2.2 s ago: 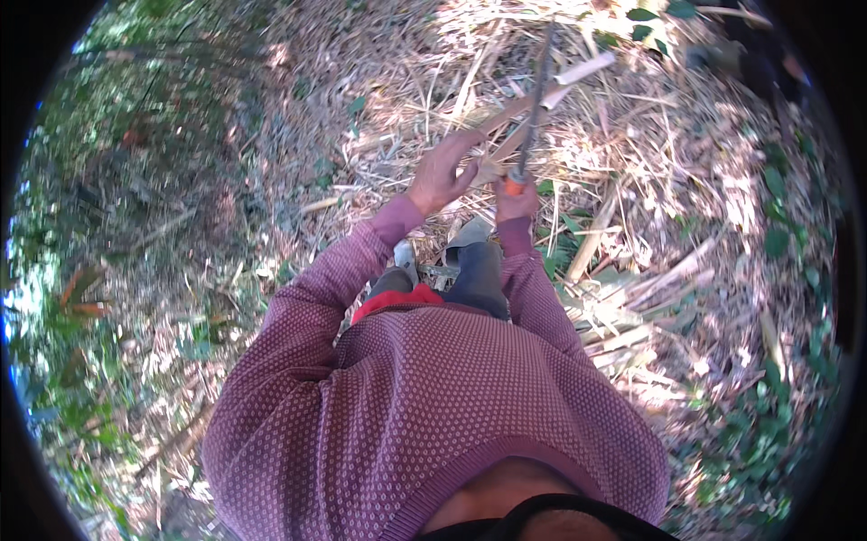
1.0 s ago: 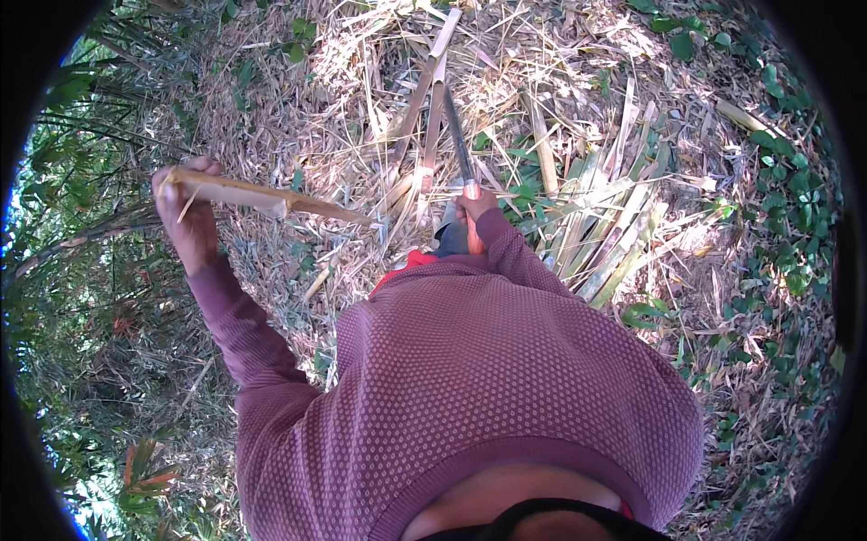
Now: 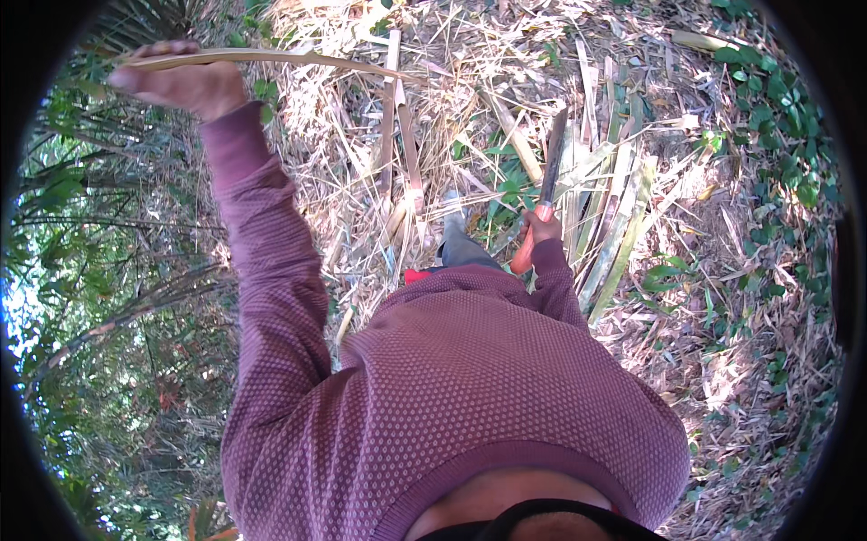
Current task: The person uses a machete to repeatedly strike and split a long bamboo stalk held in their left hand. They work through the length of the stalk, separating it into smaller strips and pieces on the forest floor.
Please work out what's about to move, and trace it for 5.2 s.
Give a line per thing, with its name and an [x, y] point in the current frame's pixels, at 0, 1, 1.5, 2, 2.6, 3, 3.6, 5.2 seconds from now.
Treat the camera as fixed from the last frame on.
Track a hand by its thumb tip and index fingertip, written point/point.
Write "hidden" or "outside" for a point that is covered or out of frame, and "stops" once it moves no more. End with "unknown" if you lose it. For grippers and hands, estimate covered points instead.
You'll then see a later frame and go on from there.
machete with orange handle: [549, 183] [370, 43] [413, 26] [424, 20] outside [543, 18] [494, 41] outside
long split bamboo strip: [278, 57] [365, 48] [397, 34] [410, 32] [481, 49] [533, 43] [491, 17] outside
left hand: [119, 82]/[153, 56] [322, 5]/[312, 18] [373, 6]/[364, 0] [401, 6]/[383, 1] outside [545, 10]/[534, 3] outside outside
right hand: [525, 211]/[530, 216] [387, 123]/[409, 93] [410, 117]/[435, 90] [424, 104]/[451, 74] [462, 110]/[488, 77] [524, 108]/[550, 98] [487, 105]/[501, 97] [484, 50]/[490, 39]

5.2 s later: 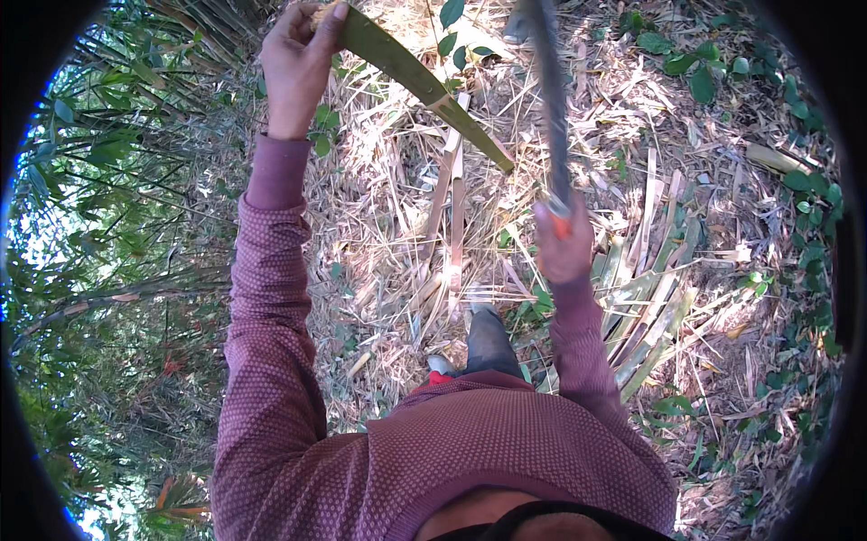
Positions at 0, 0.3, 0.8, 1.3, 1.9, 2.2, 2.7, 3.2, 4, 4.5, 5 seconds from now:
machete with orange handle: [555, 122] [437, 105] [449, 149] [475, 167] [520, 191] [522, 197] [517, 196] [497, 254] [508, 213] [413, 180] [478, 182]
long split bamboo strip: [433, 97] [419, 109] [411, 112] [371, 129] [356, 147] [348, 158] [344, 185] [357, 184] [375, 176] [388, 154] [385, 156]
left hand: [344, 3]/[342, 9] [330, 33]/[328, 36] [287, 56]/[287, 54] [230, 104]/[232, 107] [204, 135]/[204, 135] [203, 155]/[204, 154] [204, 208]/[211, 202] [209, 210]/[226, 195] [218, 199]/[240, 184] [221, 174]/[246, 152] [226, 176]/[250, 155]
right hand: [540, 206]/[551, 188] [458, 168]/[476, 152] [462, 193]/[475, 177] [491, 206]/[499, 196] [519, 213]/[526, 211] [524, 215]/[531, 218] [516, 226]/[527, 224] [500, 302]/[514, 287] [513, 247]/[518, 236] [460, 225]/[464, 214] [490, 224]/[495, 214]

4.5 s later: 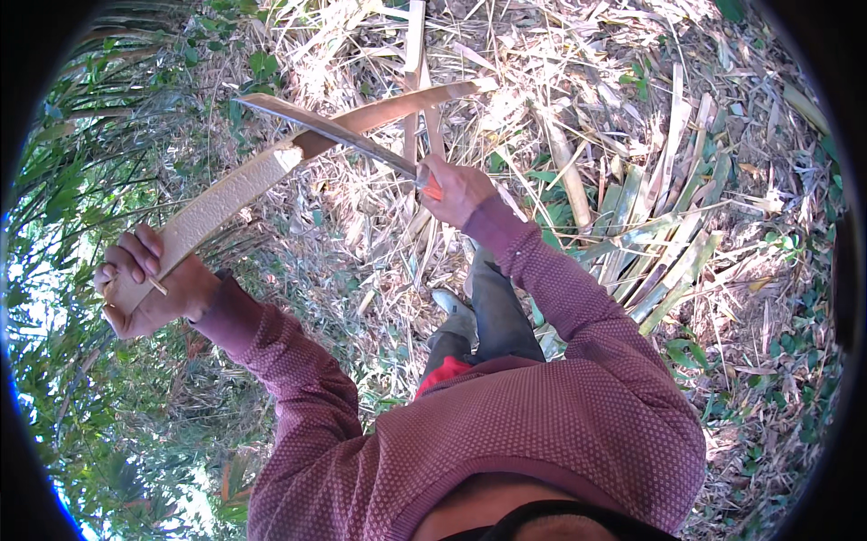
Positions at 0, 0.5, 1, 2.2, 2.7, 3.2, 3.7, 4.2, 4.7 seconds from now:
machete with orange handle: [359, 142] [452, 115] [482, 125] [491, 127] [485, 124] [483, 134] [469, 128] [506, 152] [422, 154]
long split bamboo strip: [298, 149] [293, 153] [295, 154] [288, 158] [272, 168] [270, 174] [267, 178] [281, 195] [262, 244]
left hand: [108, 313]/[112, 278] [115, 308]/[120, 272] [113, 311]/[116, 273] [76, 310]/[91, 271] [86, 305]/[98, 271] [91, 308]/[101, 279] [87, 304]/[95, 280] [140, 311]/[149, 286] [112, 323]/[135, 307]
right hand: [434, 188]/[437, 173] [476, 167]/[481, 153] [500, 165]/[506, 150] [505, 170]/[509, 165] [499, 164]/[503, 156] [501, 166]/[504, 157] [499, 174]/[506, 162] [492, 171]/[498, 176] [457, 242]/[469, 223]

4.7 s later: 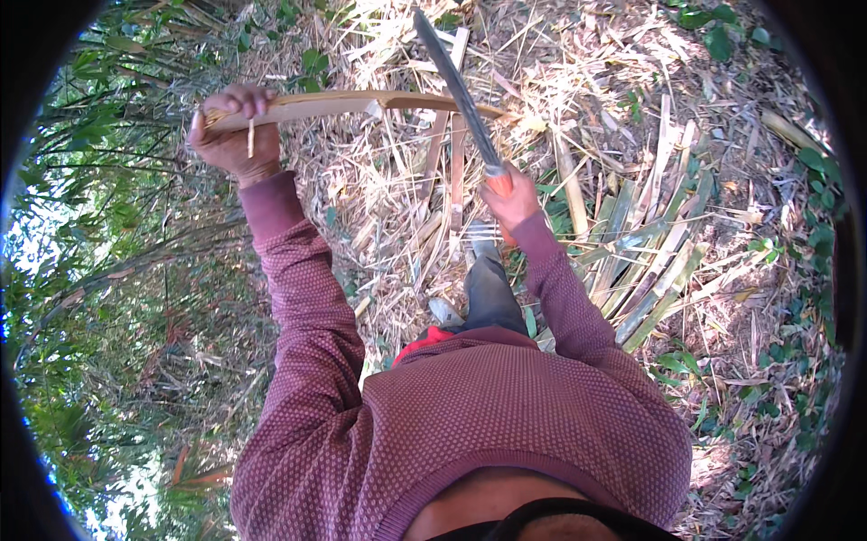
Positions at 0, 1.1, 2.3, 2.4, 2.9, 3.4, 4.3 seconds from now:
machete with orange handle: [470, 115] [464, 103] [508, 120] [515, 129] [514, 138] [531, 149] [477, 137]
long split bamboo strip: [366, 101] [402, 134] [406, 63] [401, 62] [351, 70] [382, 41] [335, 114]
left hand: [197, 114]/[235, 104] [270, 90]/[321, 95] [212, 51]/[251, 48] [210, 52]/[248, 49] [187, 56]/[197, 60] [267, 37]/[292, 4] [165, 218]/[172, 208]
right hand: [484, 187]/[496, 177] [478, 173]/[493, 160] [520, 161]/[525, 154] [526, 162]/[531, 156] [522, 173]/[528, 167] [519, 171]/[531, 170] [464, 172]/[454, 156]

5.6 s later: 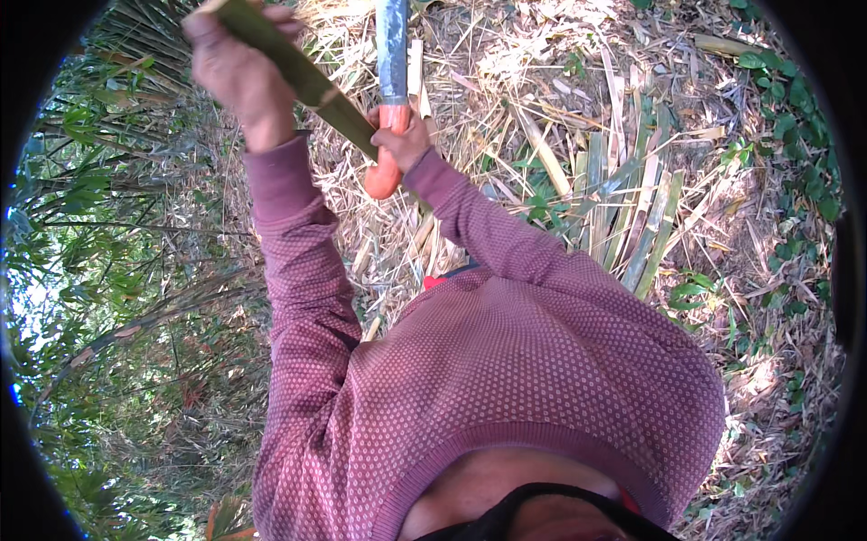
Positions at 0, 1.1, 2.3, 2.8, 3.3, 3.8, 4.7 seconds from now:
machete with orange handle: [393, 74] [470, 131] [433, 114] [452, 125] [463, 139] [496, 140] [450, 127]
long split bamboo strip: [312, 88] [375, 71] [357, 77] [351, 82] [351, 81] [350, 84] [339, 104]
left hand: [210, 21]/outside [251, 49]/[281, 47] [226, 82]/[254, 79] [216, 92]/[246, 86] [214, 94]/[245, 81] [204, 90]/[229, 85] [178, 107]/[211, 97]
right hand: [374, 136]/[374, 118] [488, 182]/[493, 163] [463, 163]/[466, 148] [485, 161]/[486, 146] [477, 161]/[478, 150] [506, 159]/[509, 152] [490, 158]/[492, 148]

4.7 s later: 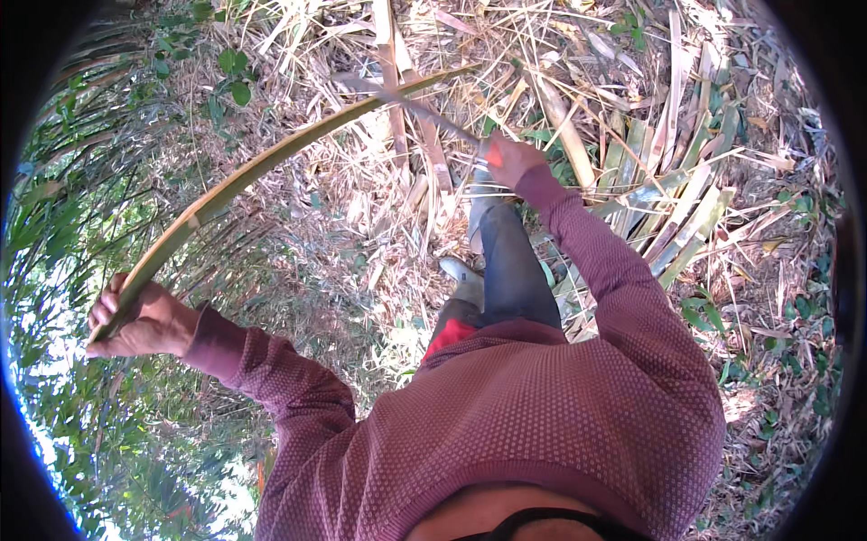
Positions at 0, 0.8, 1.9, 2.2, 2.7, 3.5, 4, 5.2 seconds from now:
machete with orange handle: [431, 116] [505, 107] [482, 132] [532, 223] [557, 237] [393, 171] [474, 111] [462, 108]
long split bamboo strip: [251, 172] [252, 136] [171, 320] [212, 351] [245, 224] [263, 263] [262, 210] [252, 170]
left hand: [90, 356]/[102, 325] [70, 302]/[78, 267] [152, 529]/[146, 519] [141, 467]/[146, 450] [117, 307]/[106, 256] [159, 400]/[164, 330] [128, 392]/[136, 315] [90, 314]/[113, 291]
right hand: [490, 164]/[493, 145] [500, 137]/[505, 139] [502, 184]/[514, 164] [525, 257]/[529, 260] [552, 277]/[562, 266] [443, 217]/[443, 191] [485, 160]/[489, 147] [461, 140]/[462, 127]

